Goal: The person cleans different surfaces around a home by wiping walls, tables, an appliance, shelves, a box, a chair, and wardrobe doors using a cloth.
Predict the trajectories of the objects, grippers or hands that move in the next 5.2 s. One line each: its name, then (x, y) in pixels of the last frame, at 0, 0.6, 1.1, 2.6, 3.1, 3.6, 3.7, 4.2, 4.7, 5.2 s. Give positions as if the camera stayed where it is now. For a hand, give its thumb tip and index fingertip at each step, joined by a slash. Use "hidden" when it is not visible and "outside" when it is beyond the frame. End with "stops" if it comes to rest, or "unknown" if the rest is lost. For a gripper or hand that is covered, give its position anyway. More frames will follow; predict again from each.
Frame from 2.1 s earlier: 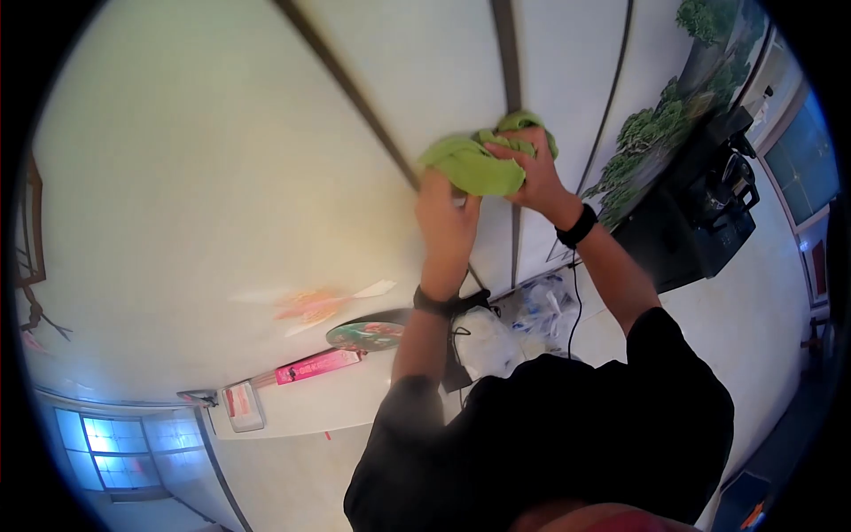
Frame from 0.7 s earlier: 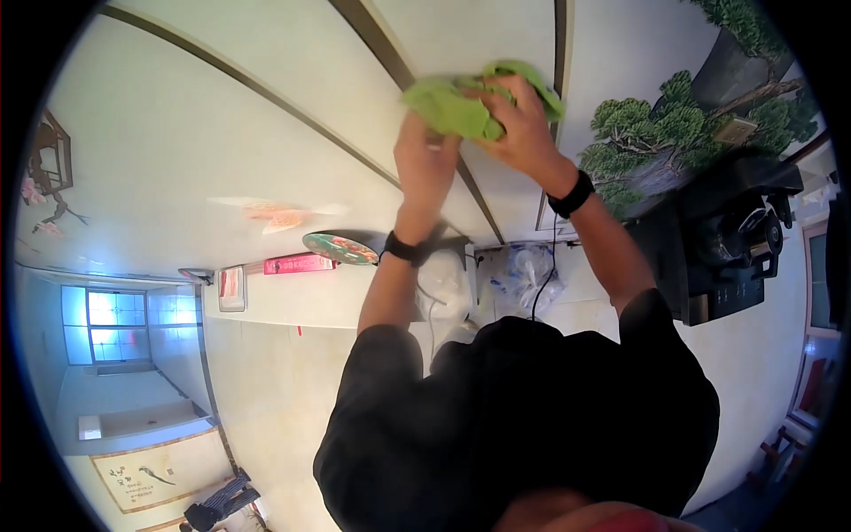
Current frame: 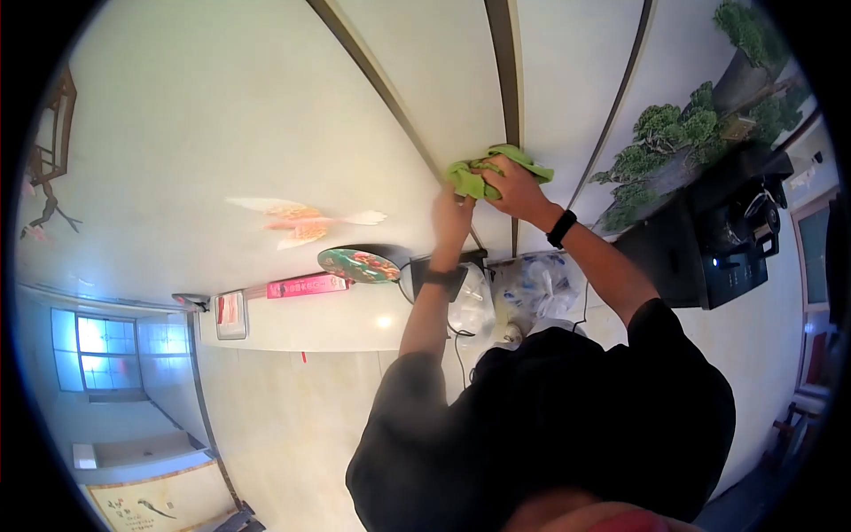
green cleaning cloth: (487, 173) (564, 140) (699, 131) (654, 194) (695, 290) (714, 289) (716, 283) (747, 274) (728, 284) (754, 275)
left hand: (473, 195)/(464, 183) (546, 159)/(538, 144) (695, 142)/(690, 132) (653, 207)/(644, 203) (694, 304)/(688, 292) (715, 308)/(706, 295) (715, 298)/(706, 286) (745, 288)/(739, 282) (727, 299)/(720, 296) (753, 288)/(746, 283)
right hand: (486, 192)/(475, 170) (568, 163)/(562, 135) (691, 142)/(705, 121) (658, 209)/(661, 193) (700, 305)/(705, 280) (719, 306)/(720, 289) (721, 302)/(724, 286) (748, 289)/(752, 276) (731, 301)/(733, 282) (755, 289)/(759, 274)

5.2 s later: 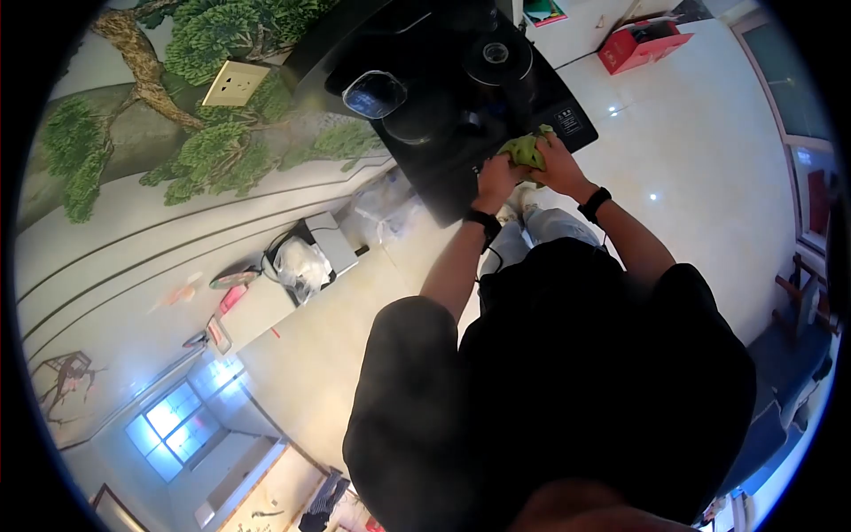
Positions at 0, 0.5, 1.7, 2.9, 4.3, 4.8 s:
green cleaning cloth: (524, 150) (561, 113) (343, 8) (341, 3) outside outside
left hand: (529, 170)/(516, 164) (564, 129)/(556, 124) (383, 31)/(341, 42) (347, 29)/(331, 33) outside outside
right hand: (531, 171)/(535, 144) (570, 133)/(571, 105) (390, 23)/outside (362, 28)/outside outside unknown

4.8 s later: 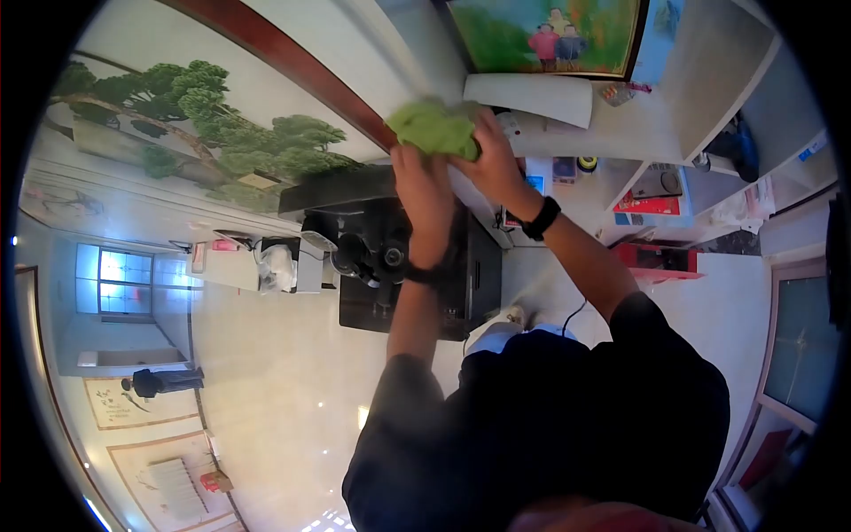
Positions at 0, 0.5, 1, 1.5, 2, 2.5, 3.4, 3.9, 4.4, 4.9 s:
green cleaning cloth: (433, 129) (436, 137) (425, 117) (484, 170) (588, 187) (611, 201) (618, 130) (648, 118) (615, 114) (663, 155)
left hand: (437, 150)/(423, 140) (434, 153)/(422, 139) (419, 136)/(407, 121) (481, 186)/(470, 176) (587, 197)/(575, 189) (610, 220)/(601, 202) (617, 154)/(609, 140) (642, 141)/(643, 133) (616, 140)/(611, 129) (657, 181)/(654, 161)
right hand: (451, 155)/(456, 120) (448, 156)/(447, 133) (437, 137)/(434, 107) (492, 190)/(497, 169) (596, 206)/(605, 182) (622, 220)/(623, 190) (628, 151)/(629, 129) (657, 146)/(662, 124) (628, 136)/(628, 115) (667, 178)/(677, 149)

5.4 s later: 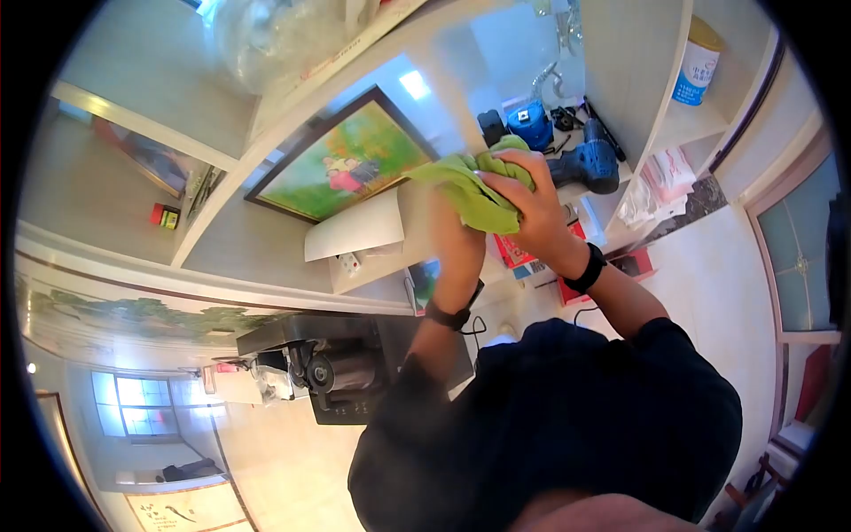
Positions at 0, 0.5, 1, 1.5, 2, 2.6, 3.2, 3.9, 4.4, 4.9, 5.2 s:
green cleaning cloth: (476, 186) (491, 201) (422, 105) (481, 190) (474, 234) (379, 281) (400, 277) (389, 411) (345, 419) (316, 414) (298, 409)
left hand: (477, 195)/(464, 173) (488, 215)/(479, 186) (436, 134)/(408, 101) (479, 203)/(465, 173) (470, 252)/(463, 240) (384, 297)/(375, 285) (406, 299)/(397, 291) (396, 425)/(380, 404) (336, 425)/(331, 415) (314, 420)/(308, 412) (293, 415)/(289, 407)
right hand: (486, 206)/(484, 175) (498, 218)/(497, 183) (445, 133)/(436, 63) (484, 205)/(484, 163) (478, 247)/(475, 223) (383, 296)/(369, 283) (406, 293)/(395, 277) (393, 423)/(387, 408) (349, 425)/(348, 417) (316, 419)/(315, 412) (304, 412)/(304, 404)

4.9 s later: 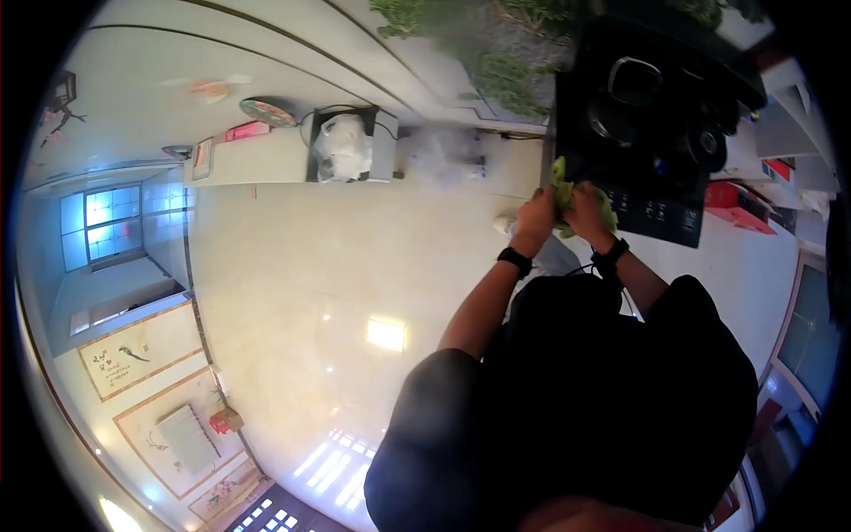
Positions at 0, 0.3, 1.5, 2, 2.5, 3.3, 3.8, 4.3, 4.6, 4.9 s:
green cleaning cloth: (572, 201) (514, 182) (186, 81) (162, 68) (178, 83) (199, 110) (252, 156) (268, 157) (284, 158) (275, 173)
left hand: (557, 209)/(549, 192) (502, 190)/(499, 173) (190, 89)/(183, 83) (167, 74)/(156, 71) (181, 89)/(173, 83) (200, 115)/(198, 110) (248, 172)/(251, 157) (263, 168)/(262, 160) (280, 167)/(280, 159) (271, 182)/(271, 174)
right hand: (564, 209)/(566, 195) (516, 191)/(521, 176) (189, 86)/(180, 78) (169, 72)/(160, 64) (180, 90)/(172, 81) (200, 114)/(197, 107) (250, 164)/(251, 149) (263, 167)/(263, 155) (280, 166)/(283, 154) (272, 182)/(276, 168)

